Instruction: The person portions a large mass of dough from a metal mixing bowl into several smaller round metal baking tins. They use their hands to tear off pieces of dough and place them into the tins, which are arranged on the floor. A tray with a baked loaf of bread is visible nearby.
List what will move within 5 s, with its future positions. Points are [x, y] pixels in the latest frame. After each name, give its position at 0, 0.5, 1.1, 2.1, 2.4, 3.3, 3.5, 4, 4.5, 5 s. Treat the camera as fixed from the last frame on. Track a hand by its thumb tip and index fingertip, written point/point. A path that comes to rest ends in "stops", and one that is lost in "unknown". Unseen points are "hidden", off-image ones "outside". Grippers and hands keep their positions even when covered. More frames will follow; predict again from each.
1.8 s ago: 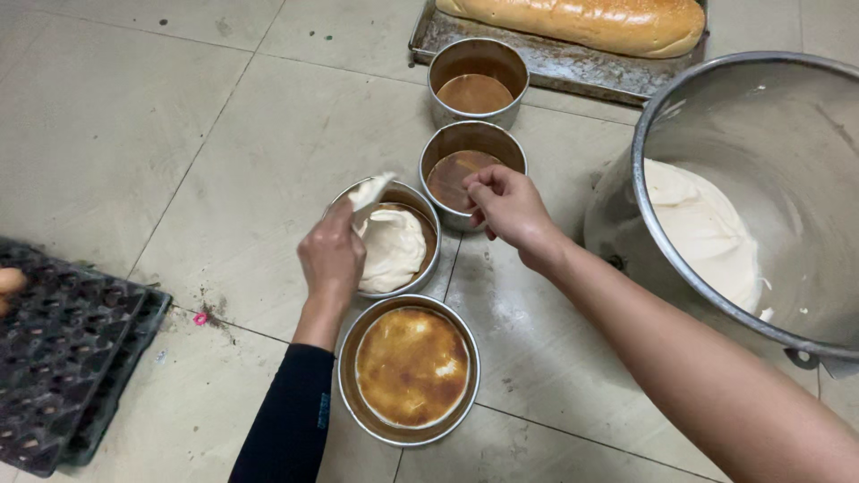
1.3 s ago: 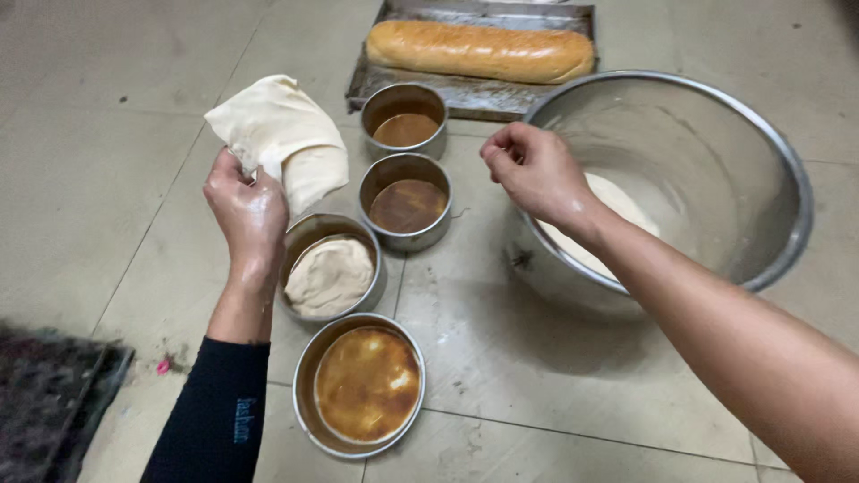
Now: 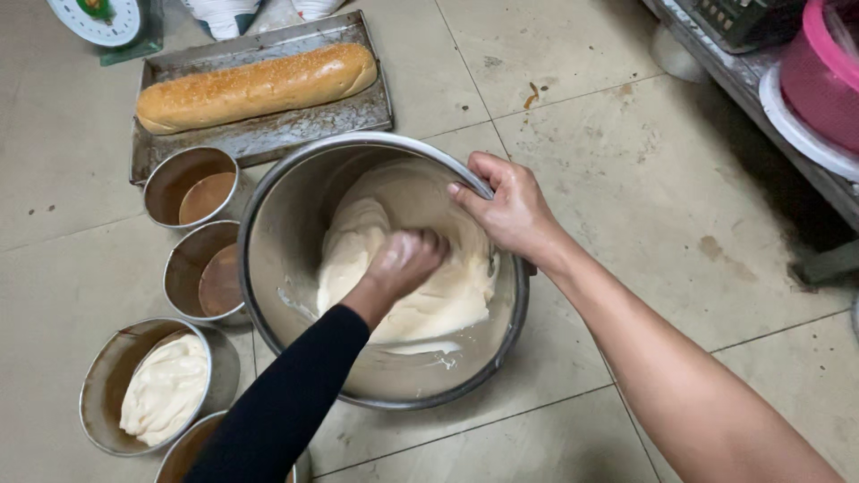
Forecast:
large steel mixing bowl: [384, 268] [367, 269] [362, 270] [449, 192] [476, 182] [476, 182] [476, 182] [476, 182] [462, 182] [388, 228]
plastic dough scraper: [440, 241] [410, 309] [440, 301] [364, 155] [266, 230] [112, 340] [112, 351] outside [386, 146] [366, 179]
left hand: [424, 252]/[424, 249] [406, 303]/[409, 299] [414, 303]/[428, 282] [345, 173]/[358, 149] [250, 248]/[262, 219] [101, 386]/[96, 364] [91, 389]/[91, 368] outside [354, 157]/[353, 123] [336, 197]/[344, 184]
right hand: [449, 185]/[476, 192] [421, 200]/[446, 201] [407, 204]/[440, 216] [548, 204]/[553, 202] [475, 145]/[511, 123] [205, 299]/[219, 305] [195, 303]/[208, 310] [244, 235]/[262, 228] [555, 191]/[560, 202] [485, 182]/[496, 186]

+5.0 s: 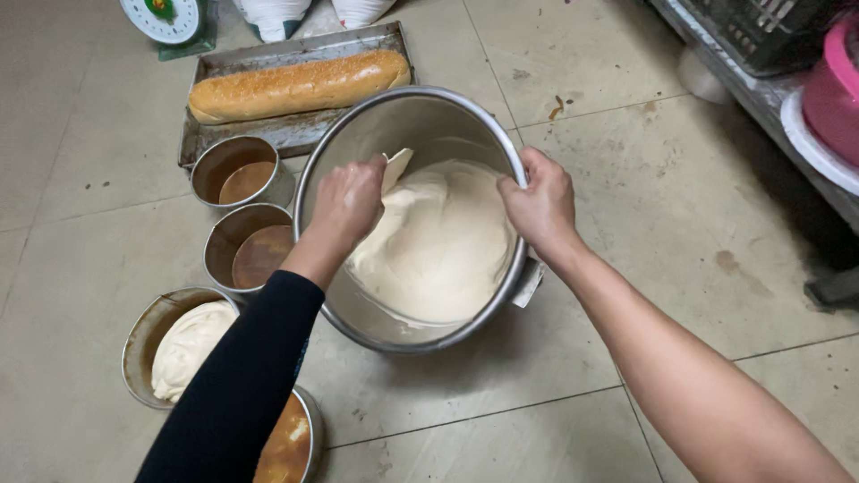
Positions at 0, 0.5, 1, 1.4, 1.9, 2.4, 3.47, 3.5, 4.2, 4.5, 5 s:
large steel mixing bowl: [411, 220] [399, 256] [392, 258] [372, 264] [409, 218] [453, 184] stops
plastic dough scraper: [395, 170] [398, 263] [364, 240] [427, 301] [439, 270] [339, 202] [228, 382] [229, 374] [279, 323] [251, 324] [360, 164]
wide round baking tin with golden base: [287, 437] [287, 437] [287, 437] [287, 437] [287, 437] [287, 437] [320, 401] [323, 392] [304, 358] stops
left hand: [365, 185]/[374, 174] [381, 258]/[391, 256] [348, 247]/[351, 238] [401, 295]/[409, 284] [425, 268]/[448, 257] [321, 217]/[334, 186] [210, 393]/[213, 364] [212, 385]/[214, 356] [261, 358]/[261, 332] [230, 348]/[231, 332] [332, 180]/[337, 150]
right hand: [507, 177]/[517, 181] [451, 183]/[475, 187] [442, 189]/[462, 192] [403, 195]/[437, 206] [484, 152]/[498, 169] [524, 180]/[577, 159] [370, 369]/[379, 352] [374, 365]/[383, 348] [365, 320]/[364, 311] [365, 267]/[363, 265] [529, 194]/[539, 199]

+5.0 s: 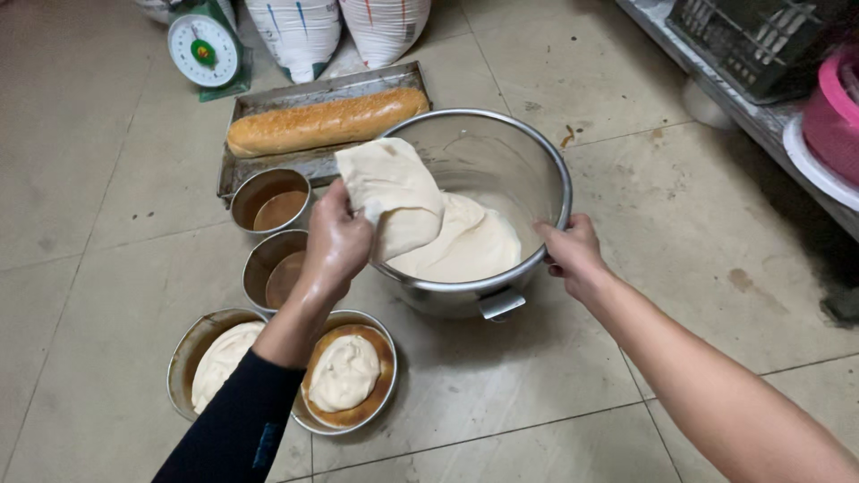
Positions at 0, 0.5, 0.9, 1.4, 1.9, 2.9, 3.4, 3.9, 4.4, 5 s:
large steel mixing bowl: [470, 211] [473, 222] [456, 269] [462, 271] [460, 272] [495, 211] [507, 204] [507, 204] [507, 204] [493, 208]
plastic dough scraper: [392, 196] [466, 207] [446, 200] [471, 261] [440, 307] [436, 214] [309, 286] [315, 339] [249, 309] [464, 179]
left hand: [368, 209]/[373, 184] [436, 214]/[448, 194] [430, 213]/[428, 221] [443, 259]/[451, 248] [419, 293]/[420, 289] [416, 232]/[432, 213] [287, 299]/[289, 277] [298, 384]/[297, 359] [241, 332]/[240, 322] [439, 191]/[444, 178]
right hand: [539, 225]/[549, 230] [561, 198]/[564, 196] [529, 212]/[538, 213] [532, 212]/[538, 213] [528, 216]/[533, 215] [587, 226]/[589, 217] [505, 210]/[510, 201] [399, 320]/[404, 321] [449, 210]/[457, 205] [591, 216]/[602, 199]

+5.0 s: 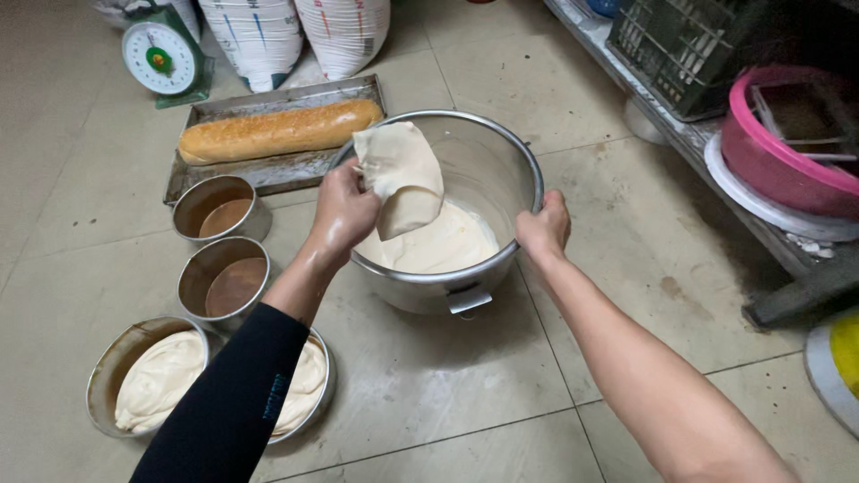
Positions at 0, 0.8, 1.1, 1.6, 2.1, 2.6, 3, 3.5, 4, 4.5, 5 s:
large steel mixing bowl: [439, 208] [423, 262] [423, 266] [424, 267] [413, 272] [455, 218] [463, 213] [501, 197] stops
plastic dough scraper: [400, 177] [451, 194] [469, 298] [409, 258] [475, 317] [438, 245] [354, 225] [223, 299] [255, 369] [203, 380] [43, 457]
wide round baking tin with golden base: [293, 382] [293, 382] [293, 382] [293, 382] [293, 382] [293, 382] [293, 382] [293, 382] [293, 382] [274, 378] outside
left hand: [375, 188]/[381, 176] [450, 204]/[453, 206] [456, 288]/[457, 288] [393, 263]/[399, 254] [465, 318]/[469, 308] [425, 247]/[440, 230] [337, 241]/[347, 220] [184, 341]/[182, 311] [224, 389]/[230, 366] [189, 390]/[186, 377] [40, 475]/[33, 457]
right hand: [527, 216]/[539, 201] [487, 195]/[507, 203] [479, 199]/[500, 207] [463, 204]/[485, 209] [456, 211]/[478, 218] [545, 217]/[546, 205] [527, 228]/[563, 219] [344, 282]/[344, 276] [343, 336]/[347, 329] [331, 370]/[331, 341] [245, 445]/[239, 410]

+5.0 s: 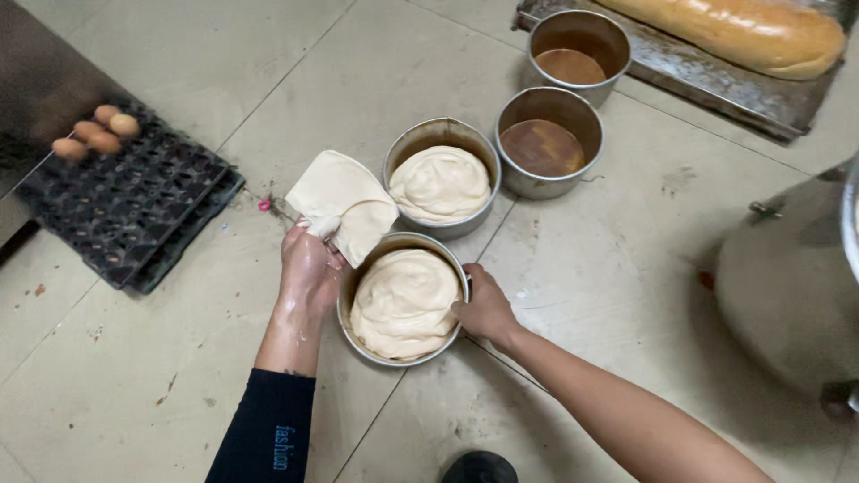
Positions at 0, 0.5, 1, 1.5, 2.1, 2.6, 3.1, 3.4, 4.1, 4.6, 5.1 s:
large steel mixing bowl: [799, 288] [799, 288] [799, 288] [799, 288] outside [777, 301] [754, 297] [749, 293] [758, 290] [827, 258] outside
plastic dough scraper: [341, 204] [312, 186] [349, 159] [730, 121] outside [806, 262] [726, 295] [706, 310] [724, 345] outside outside
wide round baking tin with dented rim: [442, 177] [423, 167] [394, 168] stops
wide round baking tin with golden base: [403, 299] [378, 289] stops
left hand: [336, 218]/[333, 196] [304, 200]/[301, 182] [341, 174]/[341, 152] [698, 140]/[719, 98] outside [769, 250]/[785, 244] [698, 285]/[724, 280] [692, 303]/[696, 299] [718, 329]/[731, 311] outside outside
right hand: [456, 302]/[463, 266] [457, 192]/[478, 186] [449, 188]/[456, 179] outside outside outside outside outside outside outside outside

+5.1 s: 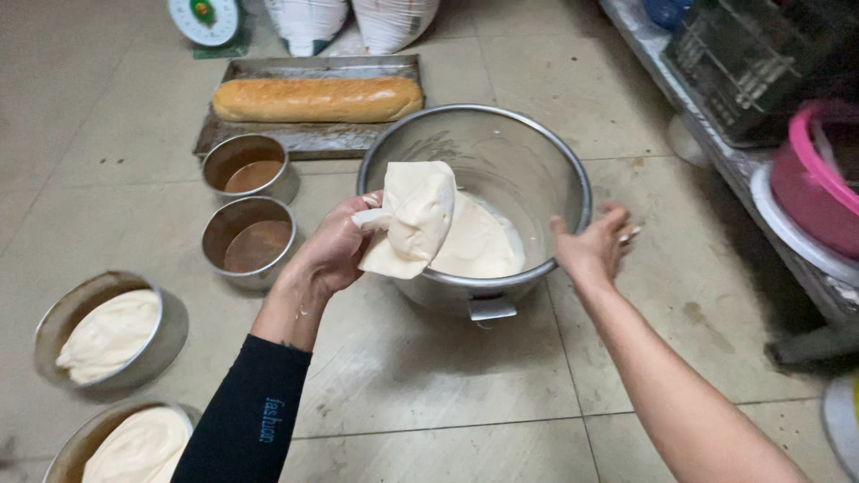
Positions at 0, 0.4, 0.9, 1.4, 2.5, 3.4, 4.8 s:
large steel mixing bowl: [475, 204] [490, 221] [490, 221] [490, 221] [490, 221] [490, 221] [496, 249]
plastic dough scraper: [409, 217] [136, 304] [94, 302] [54, 318] [180, 231] [159, 239] [461, 213]
small round tin with dark brown base: [251, 241] [251, 241] [251, 241] [265, 232] [304, 369] stops
small round tin with light brown base: [250, 169] [250, 169] [250, 169] [250, 169] [260, 170] [248, 280] [279, 286]
left hand: [391, 213]/[412, 201] [105, 317]/[126, 285] [73, 328]/[79, 310] [45, 339]/[40, 317] [170, 240]/[171, 231] [153, 253]/[149, 238] [443, 233]/[448, 225]
right hand: [562, 218]/[609, 200] [307, 249]/[311, 241] [215, 275]/[218, 279] [266, 284]/[263, 262] [282, 222]/[268, 192] [290, 341]/[254, 311] [577, 178]/[596, 193]

